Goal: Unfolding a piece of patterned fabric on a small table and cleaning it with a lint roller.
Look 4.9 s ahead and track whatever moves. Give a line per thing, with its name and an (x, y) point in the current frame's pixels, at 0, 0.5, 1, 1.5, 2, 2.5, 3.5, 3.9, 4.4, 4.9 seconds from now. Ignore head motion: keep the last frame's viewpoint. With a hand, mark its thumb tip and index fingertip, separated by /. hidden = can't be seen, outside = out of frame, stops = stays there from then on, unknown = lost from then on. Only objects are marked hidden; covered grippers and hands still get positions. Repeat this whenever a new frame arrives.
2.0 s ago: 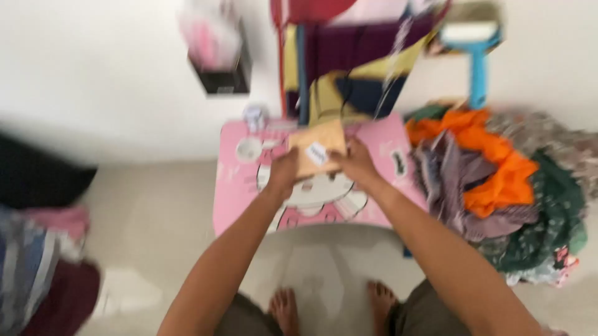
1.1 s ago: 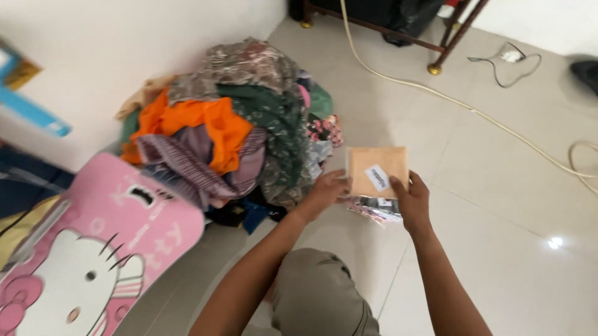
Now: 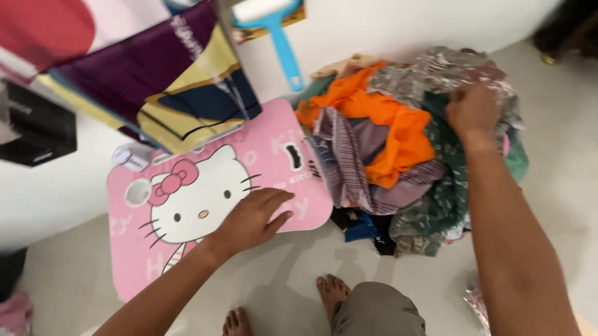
green and brown patterned fabric: (447, 112) (403, 149) (262, 269) (105, 295) (123, 292) (116, 293) (181, 247) (161, 300) (199, 241) (170, 280)
left hand: (291, 214)/(295, 196) (358, 196)/(343, 141) (211, 234)/(181, 259) (56, 211)/(62, 195) (96, 213)/(87, 200) (83, 213)/(94, 209) (109, 246)/(89, 267) (153, 242)/(151, 257) (141, 215)/(149, 224) (167, 251)/(166, 246)

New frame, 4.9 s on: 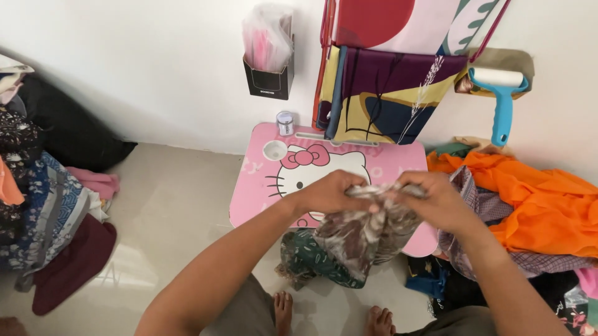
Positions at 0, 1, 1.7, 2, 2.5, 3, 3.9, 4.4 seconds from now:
green and brown patterned fabric: (353, 233) (352, 241) (354, 233) (348, 236) (345, 222) (316, 227) (347, 237) (348, 237)
left hand: (374, 211)/(364, 207) (360, 207)/(348, 209) (340, 185)/(351, 186) (355, 196)/(357, 195) (311, 163)/(320, 162) (333, 156)/(333, 146) (357, 186)/(368, 186) (363, 185)/(365, 185)
right hand: (393, 200)/(393, 198) (386, 206)/(390, 207) (395, 207)/(401, 170) (375, 198)/(375, 197) (388, 204)/(389, 207) (344, 256)/(325, 218) (379, 177)/(369, 180) (374, 193)/(372, 173)

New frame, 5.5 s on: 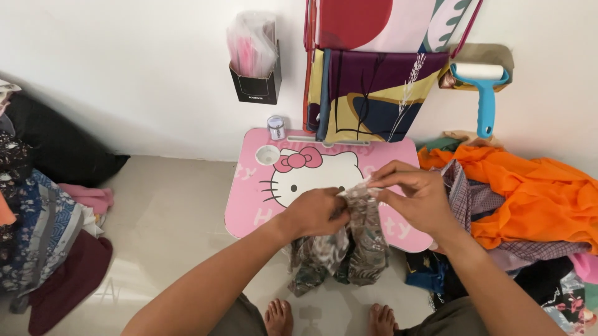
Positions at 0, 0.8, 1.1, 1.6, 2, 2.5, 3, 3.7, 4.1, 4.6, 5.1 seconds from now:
green and brown patterned fabric: (344, 245) (395, 230) (381, 224) (371, 219) (380, 217) (361, 218) (372, 213) (373, 219) (372, 214) (359, 222) (355, 218)
left hand: (346, 218)/(339, 213) (273, 213)/(270, 208) (256, 197)/(269, 193) (274, 194)/(251, 197) (276, 177)/(281, 172) (239, 168)/(249, 163) (258, 164)/(255, 160) (258, 150)/(268, 158) (270, 164)/(266, 161) (234, 152)/(242, 150) (225, 154)/(244, 157)
right hand: (370, 195)/(371, 187) outside/(596, 141) (564, 151)/(561, 147) (531, 145)/(536, 146) (551, 142)/(564, 145) (523, 143)/(535, 143) (551, 142)/(565, 144) (538, 141)/(552, 142) (536, 141)/(550, 145) (517, 140)/(527, 142) (513, 142)/(519, 146)

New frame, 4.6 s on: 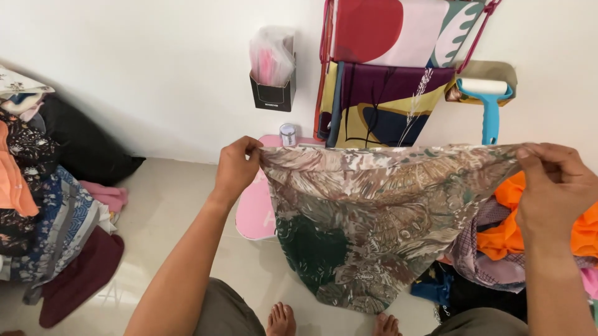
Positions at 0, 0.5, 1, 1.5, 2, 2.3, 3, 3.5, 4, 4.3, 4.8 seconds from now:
green and brown patterned fabric: (369, 219) (365, 216) (364, 213) (352, 210) (349, 236) (342, 235) (342, 235) (348, 232) (339, 225) (323, 219) (314, 216)
left hand: (252, 150)/(260, 149) (244, 151)/(261, 155) (252, 149)/(245, 153) (238, 136)/(233, 139) (365, 192)/(366, 155) (368, 187)/(372, 172) (367, 173)/(371, 171) (370, 158)/(373, 159) (346, 141)/(350, 142) (310, 126)/(315, 126) (224, 114)/(229, 117)
right hand: (521, 146)/(530, 147) (517, 148)/(523, 151) (527, 147)/(535, 150) (503, 156)/(513, 152) (390, 181)/(391, 170) (376, 181)/(376, 172) (371, 175)/(376, 167) (364, 185)/(370, 180) (352, 215)/(358, 214) (356, 235)/(368, 236) (379, 233)/(382, 231)

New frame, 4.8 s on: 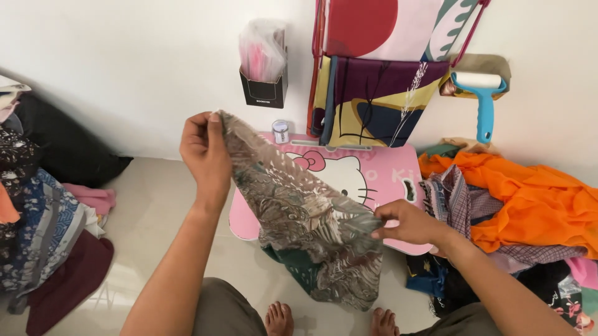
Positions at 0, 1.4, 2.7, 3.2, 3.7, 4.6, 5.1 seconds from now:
green and brown patterned fabric: (308, 219) (336, 252) (339, 227) (343, 219) (344, 220) (341, 226) (339, 247)
left hand: (211, 116)/(217, 119) (352, 219)/(358, 216) (270, 142)/(272, 143) (261, 141)/(261, 150) (266, 146)/(260, 158) (354, 206)/(360, 177) (372, 212)/(378, 208)
right hand: (375, 233)/(377, 231) (361, 230)/(370, 232) (422, 231)/(424, 230) (421, 225)/(448, 219) (416, 212)/(425, 214) (382, 216)/(390, 212) (373, 217)/(376, 213)

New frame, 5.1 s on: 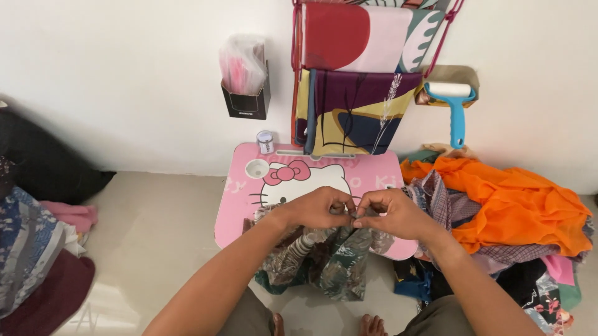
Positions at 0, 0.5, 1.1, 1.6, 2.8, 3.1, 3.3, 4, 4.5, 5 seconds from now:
green and brown patterned fabric: (322, 254) (321, 254) (326, 241) (326, 239) (320, 226) (319, 224) (322, 228) (328, 255) (323, 251) (323, 249)
left hand: (353, 218)/(359, 214) (359, 213)/(360, 210) (346, 183)/(348, 187) (339, 173)/(340, 178) (312, 158)/(313, 164) (308, 165)/(308, 168) (311, 176)/(314, 170) (359, 219)/(368, 208) (354, 206)/(353, 206) (353, 204)/(355, 204)
right hand: (355, 224)/(357, 219) (367, 217)/(364, 218) (374, 208)/(370, 206) (367, 210)/(363, 206) (374, 207)/(375, 209) (375, 201)/(378, 206) (375, 201)/(379, 205) (355, 214)/(368, 223) (362, 213)/(366, 213) (366, 215)/(378, 217)

